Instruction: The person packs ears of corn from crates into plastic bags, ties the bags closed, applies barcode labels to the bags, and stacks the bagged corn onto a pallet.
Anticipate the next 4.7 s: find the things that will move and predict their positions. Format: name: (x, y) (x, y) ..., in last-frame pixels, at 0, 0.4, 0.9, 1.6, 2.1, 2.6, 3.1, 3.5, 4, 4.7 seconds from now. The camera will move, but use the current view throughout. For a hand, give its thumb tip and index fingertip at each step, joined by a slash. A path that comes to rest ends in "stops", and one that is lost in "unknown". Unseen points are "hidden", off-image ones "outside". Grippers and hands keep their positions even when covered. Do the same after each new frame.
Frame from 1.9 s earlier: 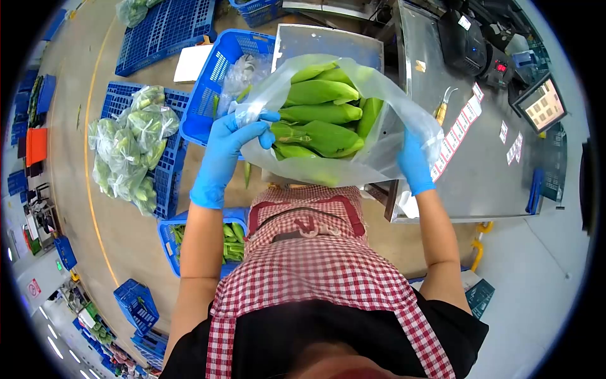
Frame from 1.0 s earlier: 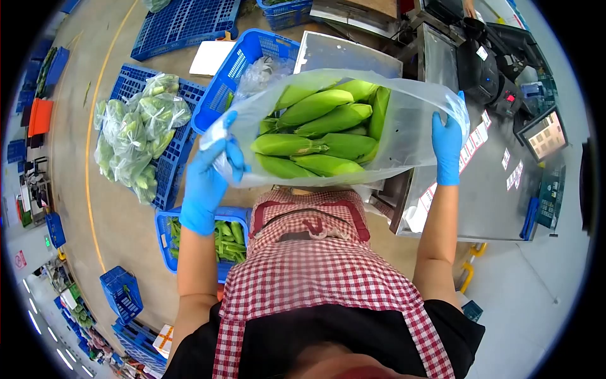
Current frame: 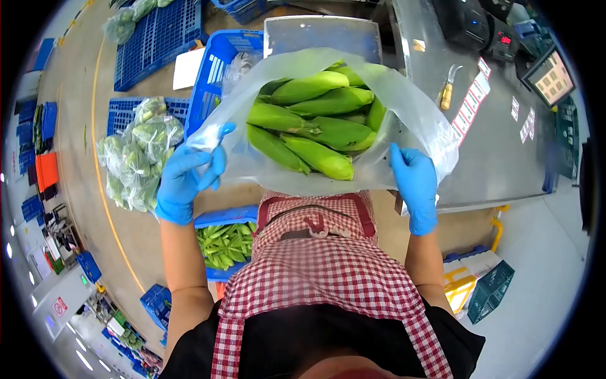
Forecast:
large clear plastic bag of corn: (320, 121) (311, 121) (328, 126) (336, 132) (336, 132) (315, 126) (316, 121) (318, 115) stops
green ear of corn: (320, 157) (309, 151) (341, 175) (489, 170) (476, 177) stops
left hand: (205, 152)/(229, 128) (218, 149)/(235, 134) (210, 144)/(217, 128) (168, 151)/(180, 129) (283, 179)/(248, 127) (225, 148)/(252, 138) (333, 86)/(347, 72) (282, 104)/(294, 112) (273, 112)/(281, 109) (308, 113)/(309, 114)
right hand: (391, 153)/(396, 151) (321, 169)/(333, 152) (353, 181)/(335, 171) (491, 192)/(477, 176) (419, 165)/(449, 137) (377, 185)/(378, 162) (314, 114)/(316, 109) (388, 118)/(389, 127) (384, 120)/(387, 125) (351, 105)/(352, 102)

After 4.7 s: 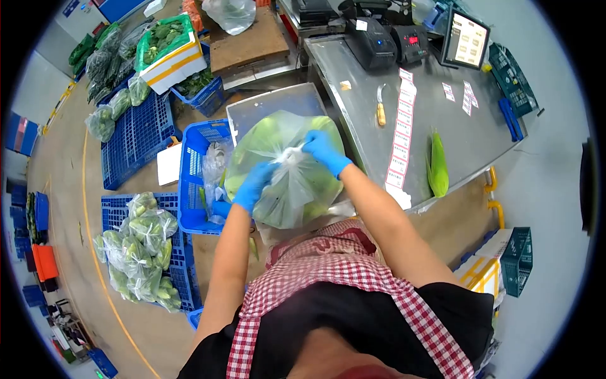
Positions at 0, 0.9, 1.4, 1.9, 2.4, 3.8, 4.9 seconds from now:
long strip of barcode labels: (401, 135) (416, 136) (413, 140) (421, 140) (412, 136) (409, 156) (409, 156)
single red-bordered barcode label: hidden hidden (408, 179) (408, 179) (403, 176) (331, 141) hidden
left hand: (272, 162)/(274, 163) (236, 160)/(232, 160) (388, 195)/(386, 192) (399, 194)/(400, 194) (392, 196)/(395, 190) (284, 261)/(285, 261) (261, 367)/(262, 366)
right hand: (303, 148)/(303, 146) (393, 170)/(398, 169) (406, 198)/(407, 202) (422, 182)/(423, 175) (403, 184)/(405, 182) (320, 173)/(320, 155) (287, 215)/(289, 191)

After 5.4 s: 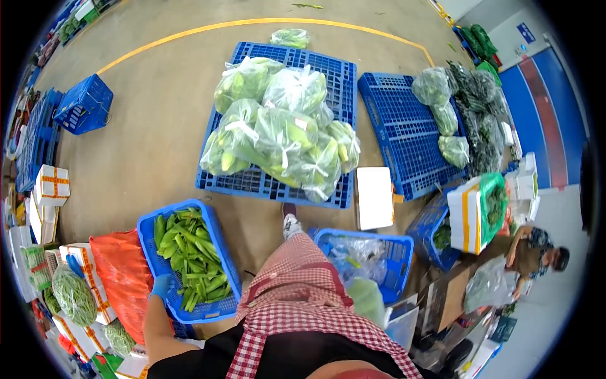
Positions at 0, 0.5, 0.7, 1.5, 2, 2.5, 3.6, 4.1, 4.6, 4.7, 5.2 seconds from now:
large clear plastic bag of corn: (365, 301) (363, 181) (356, 121) (342, 89) stops
left hand: (170, 277)/(172, 281) (138, 295)/(142, 299) (132, 303)/(137, 307) (188, 286)/(188, 289) (285, 288)/(285, 286) (248, 303)/(245, 305) (297, 366)/(294, 363) outside outside outside outside
right hand: (370, 318)/(375, 315) (383, 175)/(384, 174) (378, 109)/(380, 108) (353, 277)/(356, 276) (337, 332)/(338, 328) outside outside outside outside outside outside

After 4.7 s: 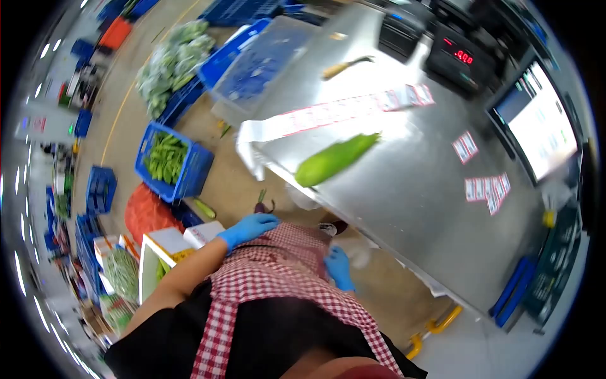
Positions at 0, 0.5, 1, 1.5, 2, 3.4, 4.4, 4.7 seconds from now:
small clear plastic bag: (352, 251) (169, 192) (128, 191) (116, 166) (80, 167) (149, 180) stops
green ear of corn: hidden hidden hidden hidden hidden (147, 173) (155, 170) (136, 160)
left hand: (273, 226)/(276, 222) (172, 204)/(176, 204) (134, 199)/(134, 200) (115, 178)/(108, 181) (76, 188)/(74, 189) (145, 180)/(146, 176) stops
right hand: (328, 261)/(329, 254) (169, 224)/(162, 213) (132, 187)/(136, 190) (117, 154)/(119, 155) (80, 142)/(76, 144) (149, 161)/(153, 162) (150, 165)/(146, 165) (132, 160)/(133, 158)

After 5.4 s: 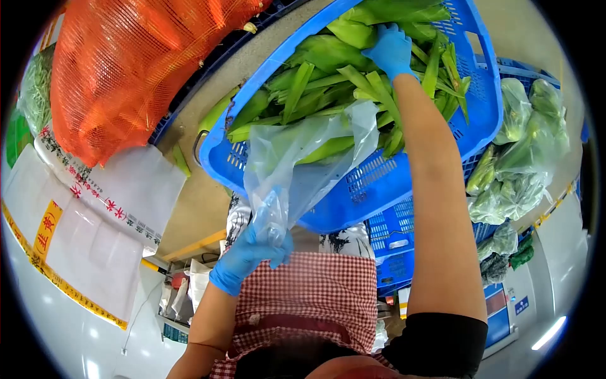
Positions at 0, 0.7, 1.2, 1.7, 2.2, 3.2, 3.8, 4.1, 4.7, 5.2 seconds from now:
small clear plastic bag: (303, 161) (285, 173) (307, 168) (316, 164) (313, 163) (305, 151) (292, 270) outside outside (316, 362)
green ear of corn: (356, 35) (349, 112) hidden hidden hidden hidden hidden hidden hidden hidden
green ear of corn: (398, 10) (398, 10) (380, 11) (329, 200) hidden hidden hidden hidden hidden hidden
green ear of corn: hidden hidden (392, 84) (392, 84) (372, 90) hidden hidden hidden hidden hidden
green ear of corn: hidden hidden hidden (398, 21) (398, 21) (384, 39) hidden hidden hidden hidden
left hand: (281, 253)/(277, 193) (267, 242)/(265, 187) (274, 242)/(269, 186) (271, 249)/(270, 183) (273, 246)/(277, 195) (262, 215)/(270, 196) outside/(286, 363) outside outside (334, 364)/(333, 361)
right hand: (369, 48)/(381, 25) (343, 145)/(335, 117) (404, 17)/outside (335, 204)/(334, 168) (404, 96)/(404, 75) (390, 70)/(407, 69) (321, 253)/(332, 236) (290, 369)/(295, 363) outside (294, 361)/(295, 359)

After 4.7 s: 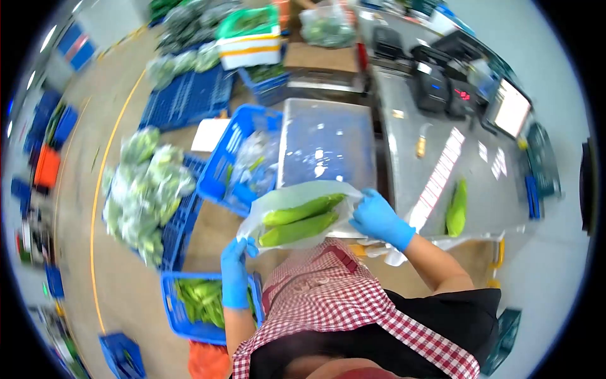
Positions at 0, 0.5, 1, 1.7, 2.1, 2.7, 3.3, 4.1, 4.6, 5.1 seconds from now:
small clear plastic bag: (298, 216) (330, 173) (324, 166) (316, 155) (326, 160) (328, 165) (327, 161) (325, 167) (331, 173) (331, 173)
left hand: (242, 242)/(252, 242) (295, 172)/(295, 176) (298, 175)/(292, 177) (325, 153)/(334, 146) (333, 153)/(337, 148) (329, 156)/(326, 166) (334, 157)/(337, 147) (315, 161)/(315, 170) (329, 158)/(326, 156) (426, 215)/(420, 221)
right hand: (354, 221)/(362, 219) (365, 193)/(365, 188) (344, 171)/(354, 171) (342, 143)/(336, 140) (332, 145)/(337, 149) (353, 146)/(350, 148) (339, 150)/(333, 149) (354, 157)/(355, 156) (427, 182)/(425, 182) (421, 225)/(424, 226)

